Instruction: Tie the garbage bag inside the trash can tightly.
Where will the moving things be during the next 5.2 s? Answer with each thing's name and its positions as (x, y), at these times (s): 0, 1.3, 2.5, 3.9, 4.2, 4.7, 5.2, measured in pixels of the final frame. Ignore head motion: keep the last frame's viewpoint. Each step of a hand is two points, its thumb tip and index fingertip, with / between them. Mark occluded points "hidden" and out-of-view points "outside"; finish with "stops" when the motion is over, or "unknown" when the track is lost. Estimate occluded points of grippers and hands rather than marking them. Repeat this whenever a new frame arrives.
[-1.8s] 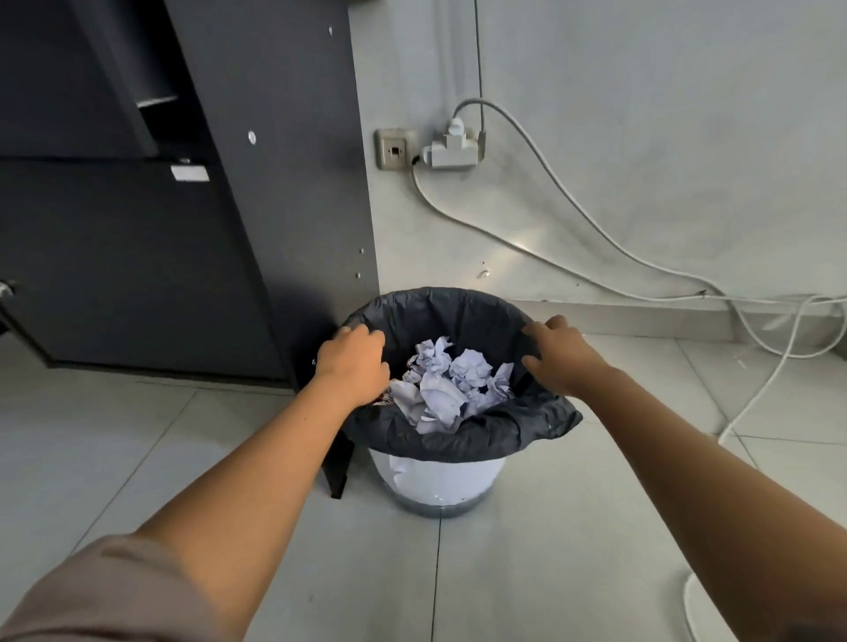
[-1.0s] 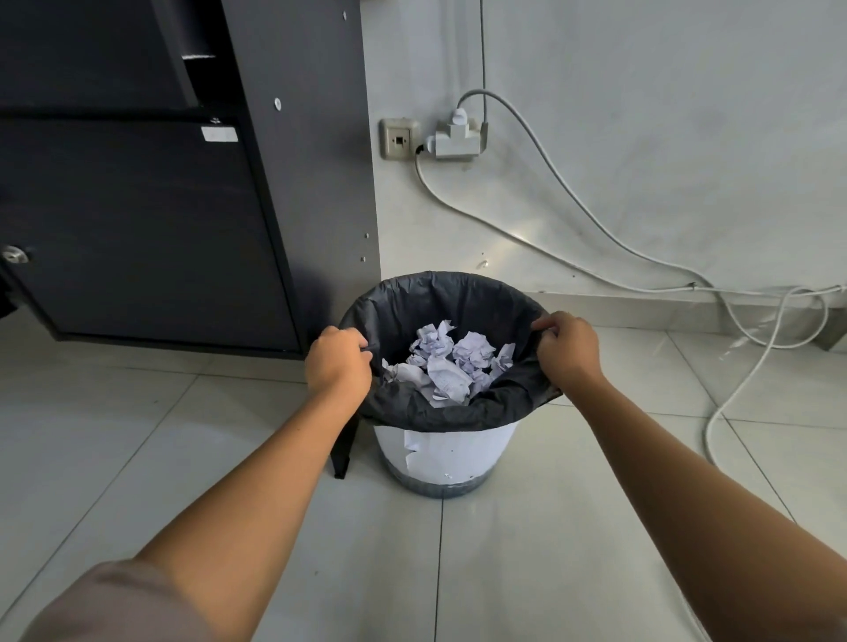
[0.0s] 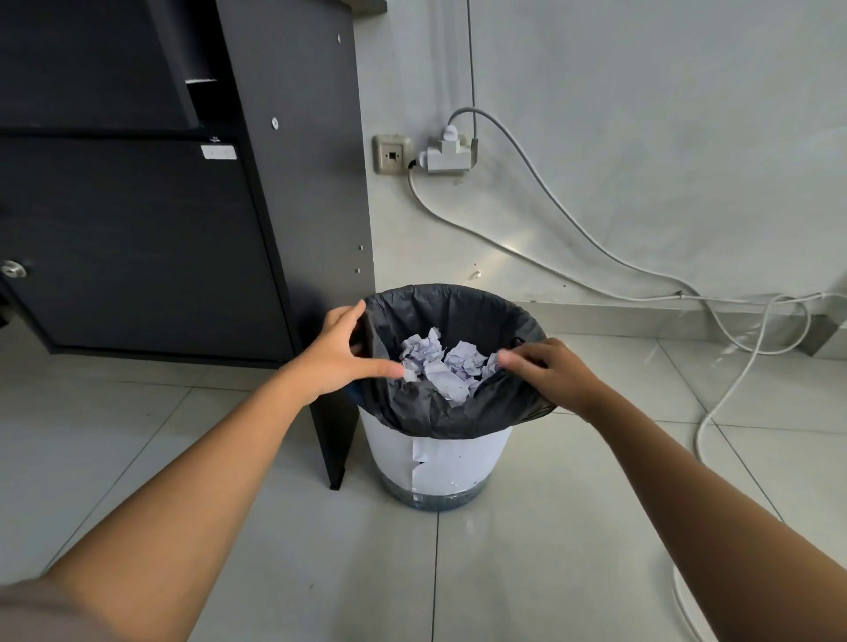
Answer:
left hand: (404, 370)/(367, 302) (371, 342)/(340, 337) (361, 303)/(359, 304) (378, 256)/(383, 262) (404, 337)/(393, 289) (369, 329)/(376, 295) (374, 381)/(381, 324)
right hand: (492, 358)/(498, 369) (541, 332)/(548, 364) (532, 299)/(530, 295) (510, 280)/(501, 272) (485, 318)/(488, 283) (545, 325)/(516, 308) (513, 353)/(512, 347)

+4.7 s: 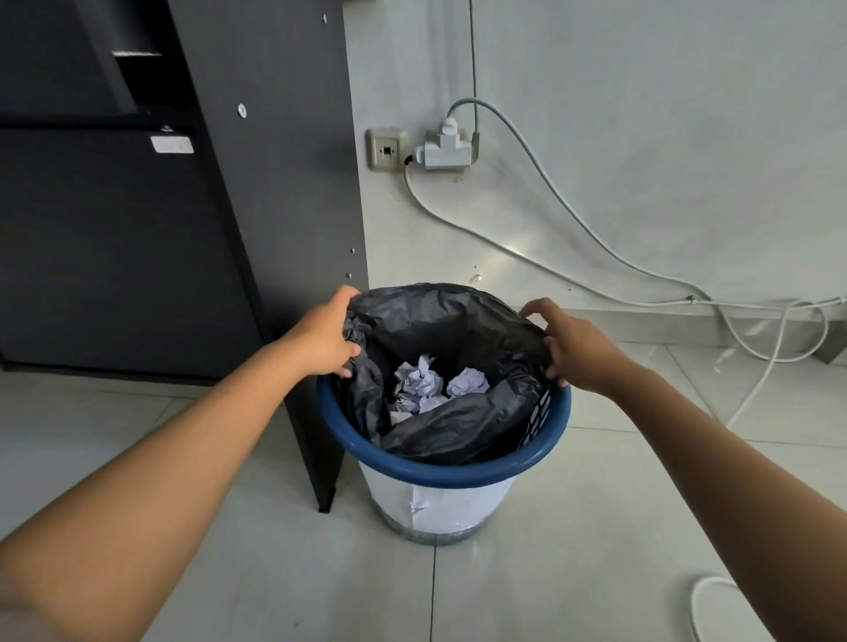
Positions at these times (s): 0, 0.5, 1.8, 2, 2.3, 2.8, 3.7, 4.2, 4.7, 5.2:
black garbage bag with crumpled paper: (445, 376) (436, 377) (446, 372) (446, 373) (443, 388) (449, 390) (454, 388) stops
left hand: (358, 345)/(366, 307) (363, 406)/(372, 340) (382, 299)/(363, 300) (383, 289)/(378, 306) (394, 297)/(382, 295) (415, 309)/(416, 304) (368, 302)/(377, 306) (426, 314)/(427, 312) (438, 355)/(397, 318) (426, 353)/(417, 323)
right hand: (554, 341)/(522, 321) (519, 372)/(518, 365) (540, 297)/(552, 311) (540, 295)/(523, 303) (466, 322)/(504, 298) (462, 340)/(461, 332) (523, 302)/(545, 331) (495, 309)/(500, 322) (475, 323)/(478, 321) (535, 333)/(538, 336)

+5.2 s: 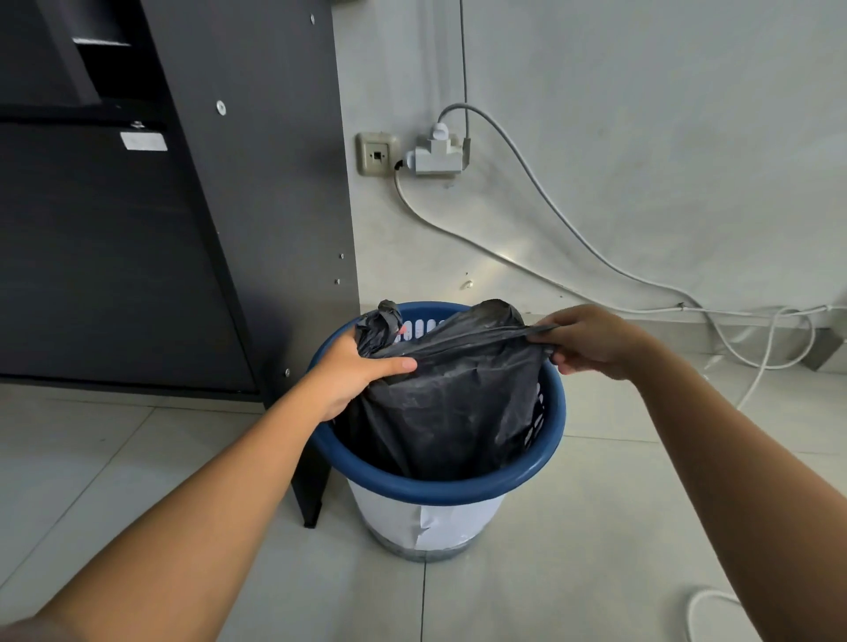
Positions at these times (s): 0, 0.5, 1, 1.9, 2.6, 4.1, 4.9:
left hand: (415, 362)/(406, 330) (409, 341)/(404, 338) (416, 334)/(409, 330) (429, 328)/(423, 335) (385, 307)/(401, 326) (428, 311)/(441, 316) (455, 317)/(454, 319)
right hand: (527, 341)/(530, 344) (540, 316)/(509, 330) (532, 314)/(542, 300) (541, 288)/(537, 295) (496, 311)/(501, 310) (492, 313)/(486, 295) (472, 301)/(466, 302)

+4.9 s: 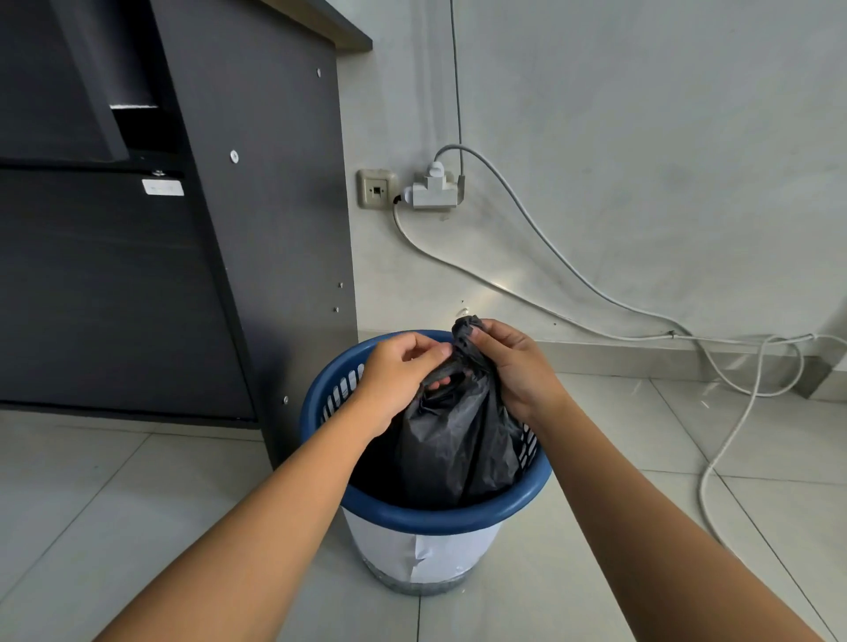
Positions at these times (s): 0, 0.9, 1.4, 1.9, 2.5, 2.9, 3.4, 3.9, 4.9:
left hand: (449, 347)/(448, 349) (445, 359)/(437, 371) (446, 376)/(439, 365) (446, 362)/(440, 348) (463, 374)/(477, 343) (455, 379)/(477, 356) (431, 363)/(438, 361) (417, 359)/(425, 354) (424, 359)/(430, 362)
right hand: (466, 331)/(459, 333) (467, 339)/(457, 326) (458, 350)/(449, 352) (462, 355)/(457, 343) (463, 345)/(459, 343) (455, 349)/(441, 347) (461, 363)/(444, 361) (459, 349)/(475, 360) (460, 364)/(478, 363)

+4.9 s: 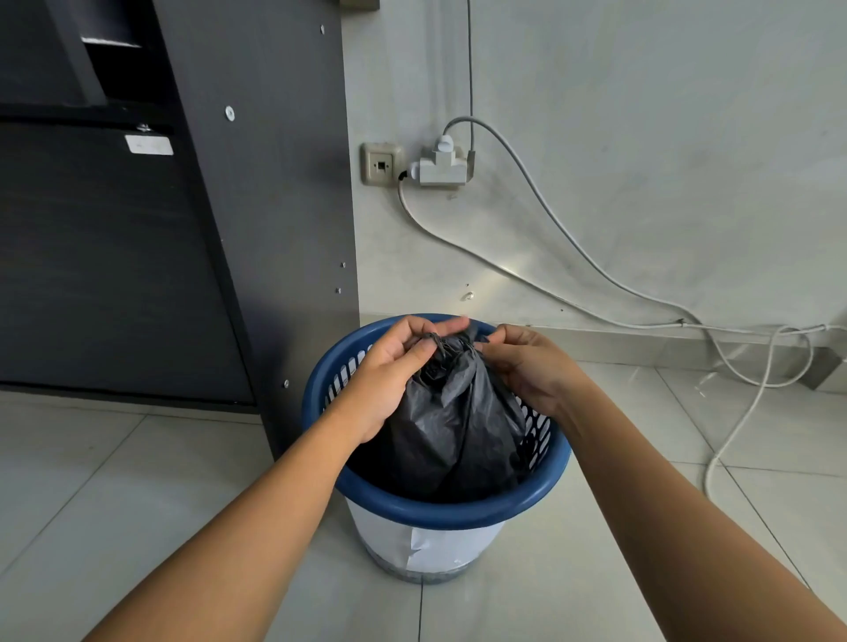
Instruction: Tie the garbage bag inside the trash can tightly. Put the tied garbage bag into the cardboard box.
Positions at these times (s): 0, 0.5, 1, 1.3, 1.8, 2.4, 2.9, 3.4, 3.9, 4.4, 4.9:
black garbage bag with crumpled paper: (450, 424) (450, 422) (448, 426) (446, 430) (443, 442) (442, 439) (442, 435) (444, 441) (453, 405) (495, 270) outside
left hand: (435, 343)/(442, 347) (416, 337)/(429, 339) (400, 369)/(410, 374) (394, 372)/(403, 386) (389, 339)/(398, 351) (405, 338)/(407, 347) (440, 370)/(432, 368) (450, 370)/(432, 390) (442, 315)/(444, 328) (479, 148)/(458, 190) outside
right hand: (472, 350)/(492, 349) (483, 334)/(499, 344) (524, 346)/(528, 349) (518, 348)/(522, 337) (446, 400)/(447, 385) (447, 386)/(448, 383) (453, 366)/(450, 358) (460, 368)/(465, 374) (480, 316)/(489, 304) (538, 158)/(536, 180) unknown

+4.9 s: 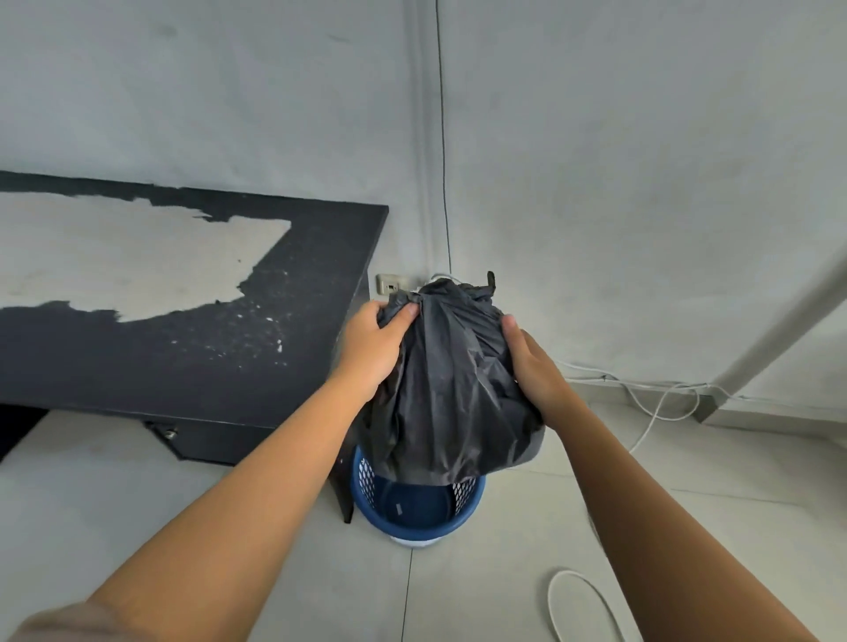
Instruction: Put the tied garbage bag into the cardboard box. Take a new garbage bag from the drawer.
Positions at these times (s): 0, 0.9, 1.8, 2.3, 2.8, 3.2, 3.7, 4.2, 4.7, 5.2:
black garbage bag with crumpled paper: (450, 387) outside outside outside outside outside outside outside outside outside
left hand: (411, 300)/(406, 313) outside outside outside outside outside outside outside outside outside
right hand: (505, 307)/(486, 322) outside outside outside outside outside outside outside outside outside

